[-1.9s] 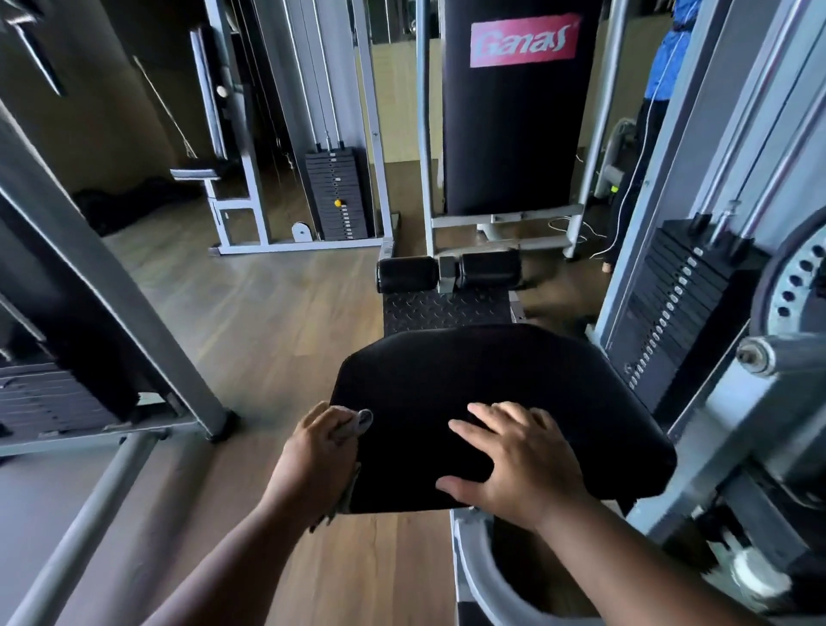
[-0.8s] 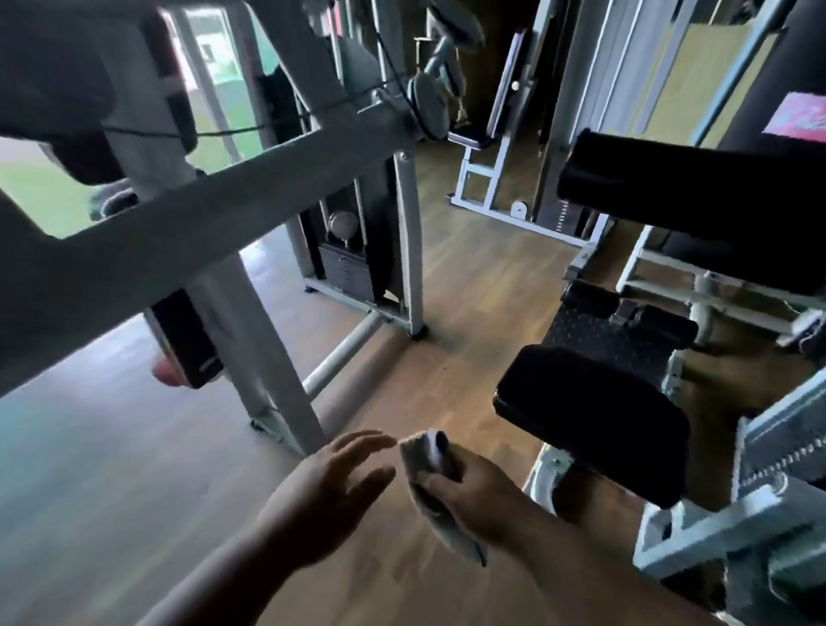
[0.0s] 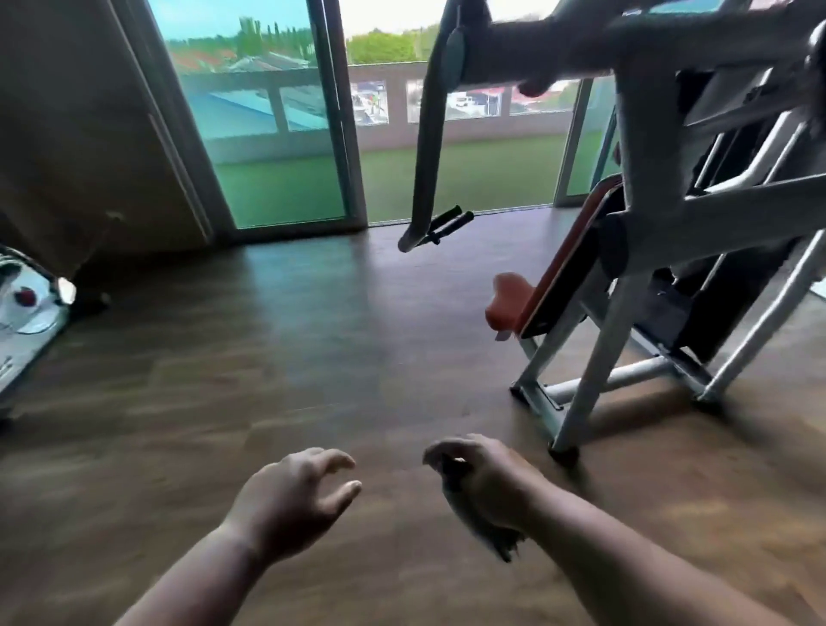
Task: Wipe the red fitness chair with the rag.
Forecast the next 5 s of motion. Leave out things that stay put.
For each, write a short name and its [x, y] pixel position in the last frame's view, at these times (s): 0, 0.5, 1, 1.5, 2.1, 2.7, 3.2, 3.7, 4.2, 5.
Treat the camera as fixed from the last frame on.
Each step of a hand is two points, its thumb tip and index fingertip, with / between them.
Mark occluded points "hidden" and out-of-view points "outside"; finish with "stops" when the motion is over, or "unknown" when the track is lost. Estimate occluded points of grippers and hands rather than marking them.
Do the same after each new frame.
small gray rag: [472, 506] [414, 410] [332, 329] [299, 267] [334, 208] [395, 191] [461, 193] [496, 200] [488, 222] [507, 300]
left hand: [361, 485]/[355, 467] [329, 415]/[324, 410] [268, 335]/[265, 334] [256, 257]/[258, 259] [300, 202]/[300, 205] [379, 176]/[383, 179] [450, 176]/[454, 180] [504, 186]/[511, 193] [506, 213]/[511, 220] [509, 280]/[527, 282]
right hand: [459, 466]/[423, 460] [384, 424]/[383, 393] [312, 337]/[305, 323] [290, 263]/[283, 257] [328, 205]/[323, 202] [391, 188]/[393, 186] [459, 190]/[461, 189] [499, 197]/[508, 197] [496, 221]/[505, 220] [499, 302]/[513, 297]

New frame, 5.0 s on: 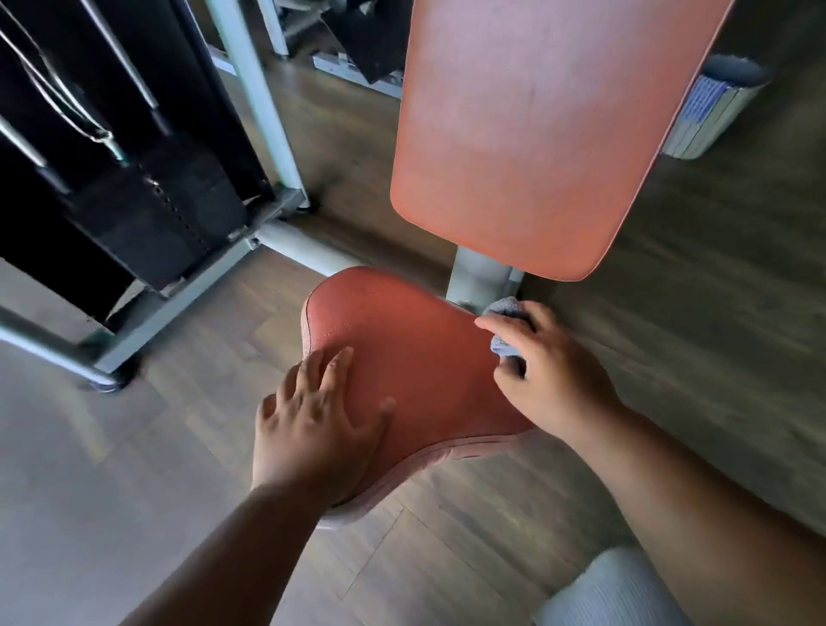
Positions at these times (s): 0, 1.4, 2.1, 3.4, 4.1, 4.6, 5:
small gray rag: [506, 330] [418, 415] [484, 347] [426, 409] [370, 399] [460, 368] [409, 405]
left hand: [388, 390]/[343, 341] [353, 397]/[339, 366] [351, 396]/[342, 374] [300, 419]/[303, 380] [276, 418]/[299, 391] [286, 421]/[300, 394] [310, 433]/[306, 395]
right hand: [512, 366]/[480, 321] [431, 431]/[412, 382] [489, 357]/[485, 343] [439, 424]/[414, 371] [377, 423]/[378, 385] [443, 341]/[448, 344] [387, 395]/[365, 360]

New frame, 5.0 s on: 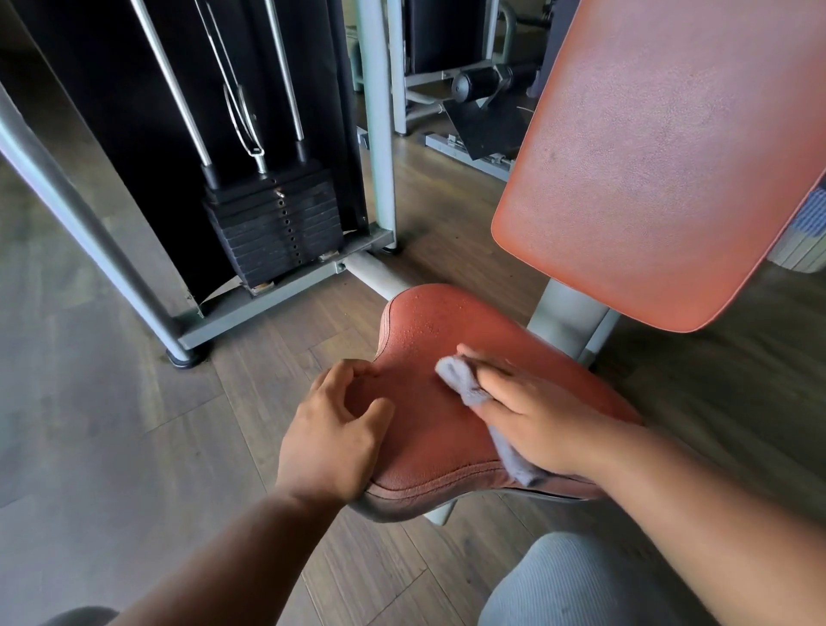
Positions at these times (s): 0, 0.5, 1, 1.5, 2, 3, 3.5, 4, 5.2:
small gray rag: [485, 410] [474, 364] [427, 328] [421, 331] [450, 351] [491, 432] [437, 421] [396, 417] [401, 392]
left hand: [381, 405]/[382, 372] [381, 404]/[381, 372] [381, 404]/[382, 371] [379, 403]/[379, 371] [381, 406]/[381, 370] [529, 392]/[497, 341] [473, 406]/[454, 344] [441, 358]/[374, 371] [498, 412]/[447, 359]
right hand: [467, 389]/[446, 357] [460, 344]/[441, 327] [407, 302]/[414, 321] [392, 306]/[395, 319] [422, 320]/[407, 321] [561, 376]/[532, 353] [556, 376]/[531, 348] stops

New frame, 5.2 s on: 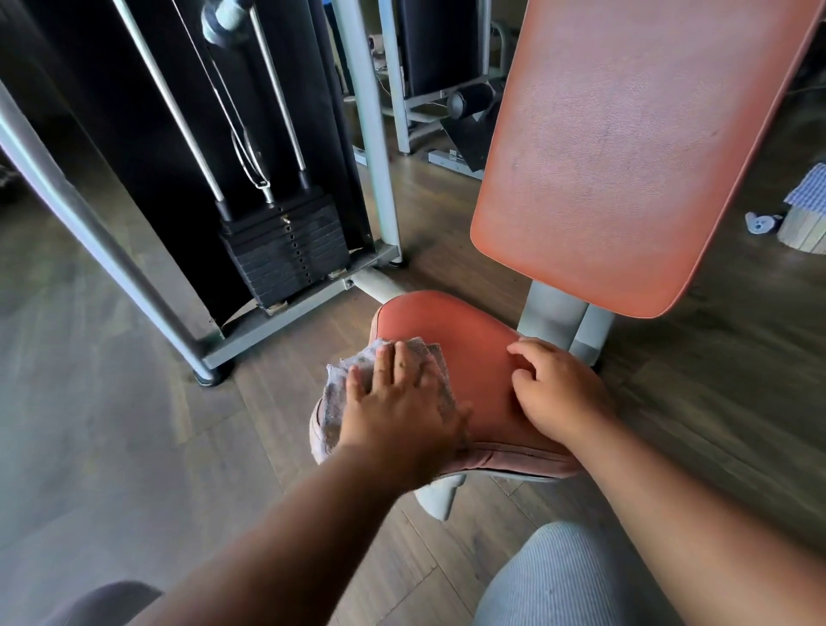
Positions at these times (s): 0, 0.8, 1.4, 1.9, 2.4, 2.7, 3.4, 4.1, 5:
small gray rag: [381, 387] [372, 381] [408, 428] [412, 427] [523, 416] [425, 418] [477, 346] [427, 308] [399, 402]
left hand: [465, 400]/[425, 357] [405, 366]/[372, 383] [440, 497]/[437, 404] [451, 482]/[422, 390] [587, 479]/[567, 380] [464, 471]/[430, 385] [497, 356]/[506, 320] [457, 323]/[431, 320] [444, 433]/[396, 353]
right hand: [523, 368]/[508, 343] [520, 366]/[509, 347] [519, 365]/[502, 349] [517, 374]/[507, 349] [545, 367]/[513, 357] [537, 377]/[511, 356] [533, 367]/[520, 357] [527, 365]/[519, 350] [520, 360]/[519, 337]

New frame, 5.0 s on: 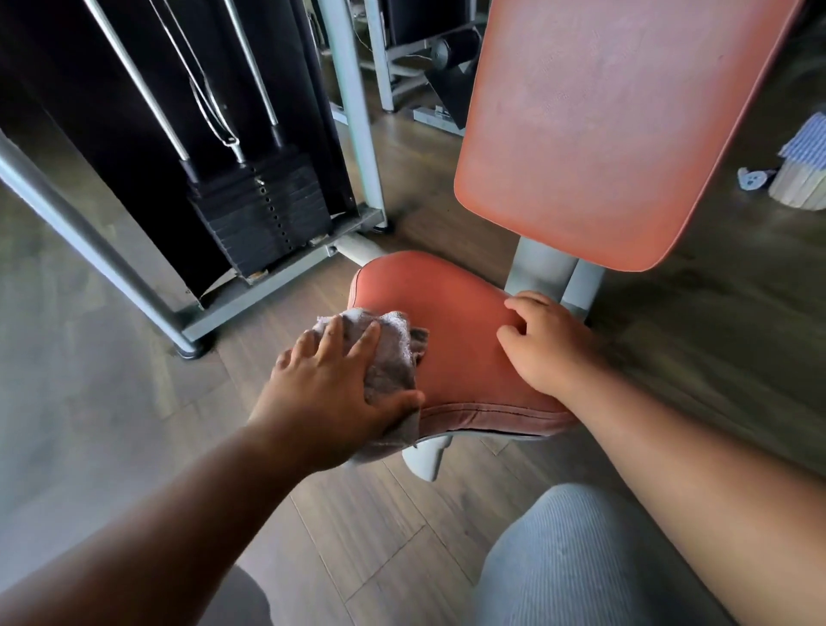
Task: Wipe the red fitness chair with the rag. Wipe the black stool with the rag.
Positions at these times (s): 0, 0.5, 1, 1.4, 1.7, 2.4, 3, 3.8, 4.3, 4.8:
small gray rag: [377, 365] [475, 379] [495, 328] [475, 352] [451, 302] [370, 308] [353, 350] hidden hidden hidden
left hand: [424, 395]/[374, 314] [436, 316]/[423, 278] [377, 352]/[362, 314] [373, 352]/[359, 316] [371, 353]/[359, 317] [363, 352]/[346, 335] [280, 336]/[295, 335] unknown
right hand: [505, 320]/[505, 297] [503, 306]/[496, 292] [483, 330]/[484, 298] [478, 372]/[457, 318] [422, 315]/[424, 281] [356, 329]/[341, 300] [306, 383]/[331, 330] unknown

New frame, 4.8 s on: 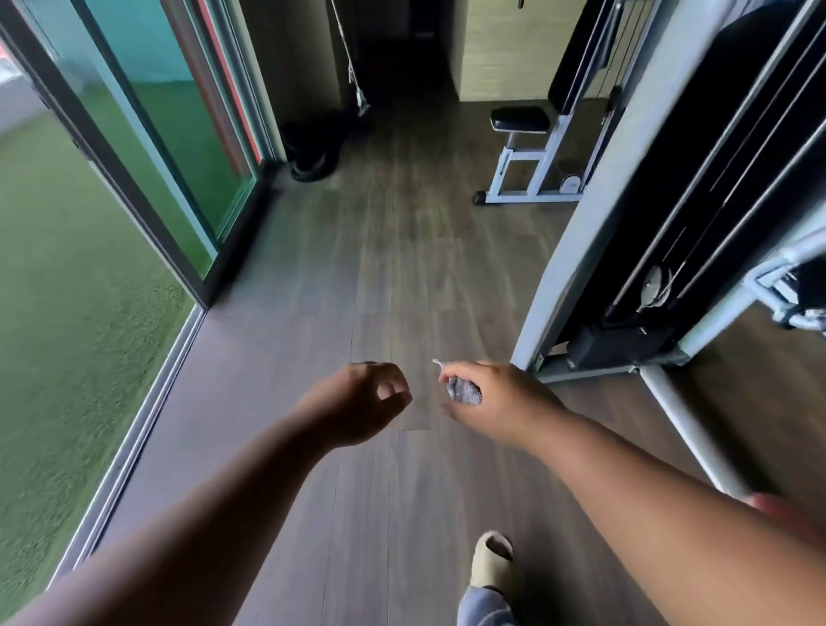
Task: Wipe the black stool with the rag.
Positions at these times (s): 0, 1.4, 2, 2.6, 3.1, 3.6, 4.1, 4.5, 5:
small gray rag: [462, 388] [439, 109] [474, 69] [510, 63] [525, 87] [543, 105] [536, 121] [537, 121] [534, 114]
left hand: [409, 393]/[406, 399] [410, 109]/[409, 112] [450, 72]/[450, 75] [493, 63]/[494, 65] [506, 86]/[506, 89] [503, 108]/[497, 105] [508, 108]/[499, 109] [507, 107]/[498, 108] [512, 110]/[507, 106]
right hand: [439, 405]/[444, 383] [433, 111]/[434, 109] [469, 70]/[469, 67] [505, 64]/[512, 60] [530, 80]/[525, 84] [541, 105]/[546, 103] [534, 123]/[534, 123] [535, 122]/[536, 125] [530, 116]/[531, 114]

